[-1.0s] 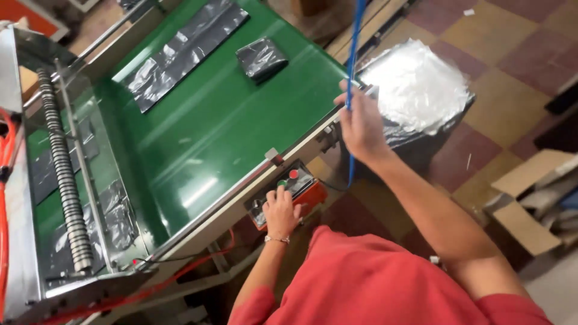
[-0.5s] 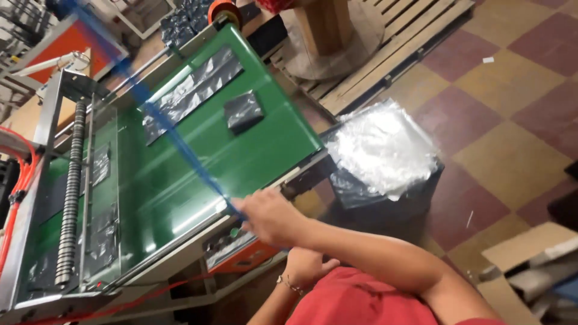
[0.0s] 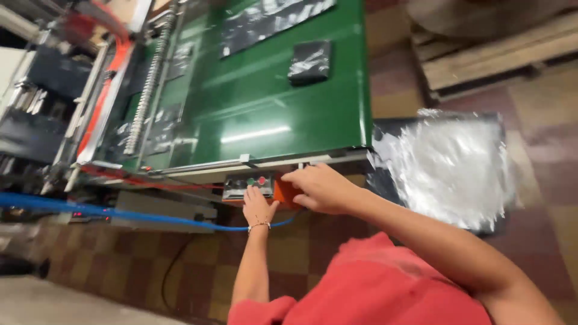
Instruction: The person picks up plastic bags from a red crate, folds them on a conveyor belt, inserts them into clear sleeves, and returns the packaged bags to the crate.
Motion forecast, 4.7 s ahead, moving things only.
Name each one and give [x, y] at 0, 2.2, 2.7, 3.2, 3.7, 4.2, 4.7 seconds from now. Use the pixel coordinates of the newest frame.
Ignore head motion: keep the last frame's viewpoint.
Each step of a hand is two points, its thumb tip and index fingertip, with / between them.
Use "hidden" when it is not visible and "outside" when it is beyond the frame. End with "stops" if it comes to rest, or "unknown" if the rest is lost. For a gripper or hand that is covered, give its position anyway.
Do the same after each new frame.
left hand: [279, 200]/[255, 185] [491, 199]/[476, 201] [375, 305]/[370, 301] outside [148, 238]/[149, 233] [95, 163]/[97, 161] [136, 132]/[134, 133]
right hand: [293, 200]/[282, 180] outside outside [263, 178]/[257, 167] [267, 173]/[263, 166] [207, 131]/[204, 116] [200, 140]/[204, 134]

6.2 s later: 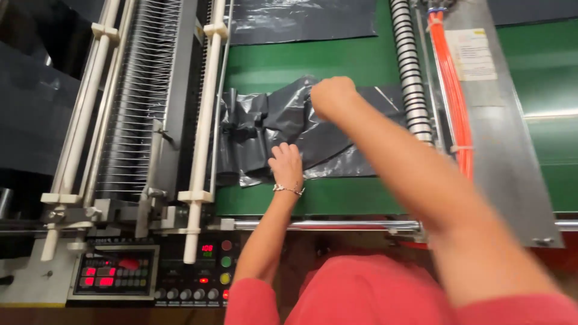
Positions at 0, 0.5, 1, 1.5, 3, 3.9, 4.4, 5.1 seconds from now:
wrinkled black plastic bag: [303, 131] [305, 129] [309, 120] [307, 120] [307, 127] [306, 128] [287, 119] [281, 134]
left hand: [293, 153]/[292, 155] [296, 135]/[293, 132] [318, 127]/[314, 124] [323, 127]/[319, 122] [288, 124]/[287, 118] [295, 125]/[287, 119] [291, 122]/[283, 117] [262, 113]/[252, 95]
right hand: [323, 106]/[325, 106] [345, 134]/[356, 132] [339, 125]/[346, 125] [333, 118]/[335, 121] [385, 133]/[393, 128] [377, 137]/[394, 137] [299, 115]/[299, 98] [285, 88]/[263, 80]

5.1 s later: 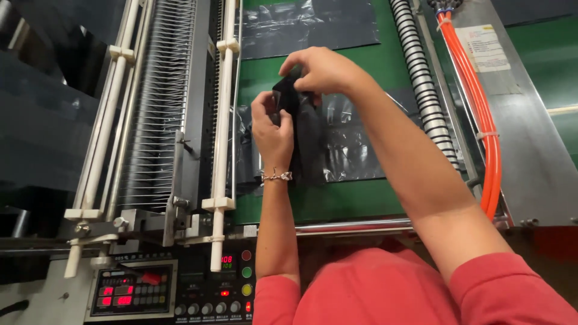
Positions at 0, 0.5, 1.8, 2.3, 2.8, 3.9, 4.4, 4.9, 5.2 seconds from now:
wrinkled black plastic bag: [303, 131] [305, 137] [307, 140] [302, 141] [302, 141] [282, 85] [317, 44] [378, 61] [406, 65]
left hand: [282, 113]/[273, 95] [258, 113]/[253, 103] [264, 110]/[262, 108] [253, 113]/[249, 112] [254, 115]/[251, 115] [253, 108]/[231, 85] [256, 110]/[233, 111] [290, 118]/[272, 118] [314, 110]/[305, 111]
right hand: [306, 86]/[283, 80] [282, 80]/[265, 83] [285, 82]/[270, 87] [269, 98]/[274, 90] [273, 102]/[255, 96] unknown

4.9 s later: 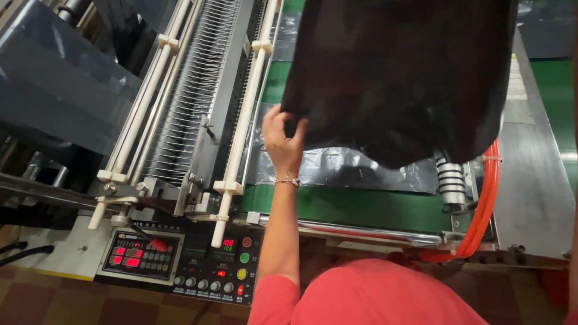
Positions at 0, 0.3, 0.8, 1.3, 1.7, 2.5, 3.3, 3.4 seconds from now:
wrinkled black plastic bag: [397, 77] [424, 84] [431, 71] [391, 59] [347, 101] [348, 147] [343, 147] [342, 146]
left hand: [307, 119]/[291, 117] [332, 116]/[323, 115] [322, 117]/[308, 98] [244, 50]/[248, 42] [296, 110]/[300, 109] [280, 163]/[277, 161] [300, 157]/[295, 157] [326, 161]/[318, 147]
right hand: [415, 23]/[406, 19] [441, 38]/[433, 36] [460, 79]/[455, 78] [406, 94]/[406, 95] [397, 136]/[399, 135] [397, 155]/[401, 149] [367, 134]/[367, 134] [346, 139]/[345, 134]

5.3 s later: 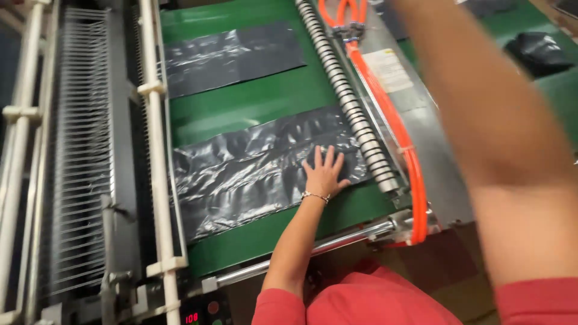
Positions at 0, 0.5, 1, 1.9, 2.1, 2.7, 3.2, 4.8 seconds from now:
left hand: [348, 183]/[341, 156] [367, 187]/[363, 170] [305, 267]/[295, 256] outside outside outside outside outside

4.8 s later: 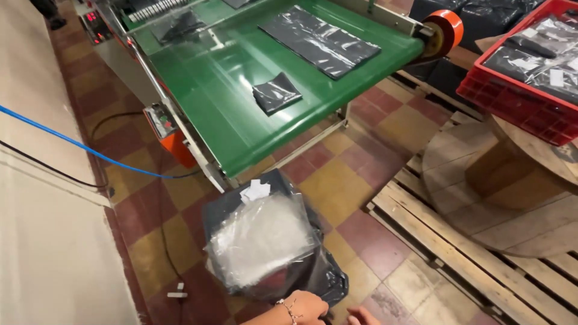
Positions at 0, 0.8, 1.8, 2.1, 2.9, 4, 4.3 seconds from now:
flat stack of black plastic bags: [319, 42] [319, 42] [318, 47] [318, 45] [319, 47] [315, 81] [317, 78]
left hand: [327, 324]/[320, 316] [355, 151]/[351, 149] [354, 73]/[339, 65] [340, 68]/[335, 65] [345, 61]/[345, 63] [282, 47]/[280, 48] [281, 48]/[279, 49]
right hand: [349, 315]/[346, 311] [377, 139]/[373, 133] [362, 54]/[369, 55] [363, 30]/[366, 18] [370, 42]/[371, 37] [347, 51]/[344, 56] [343, 45]/[340, 48]

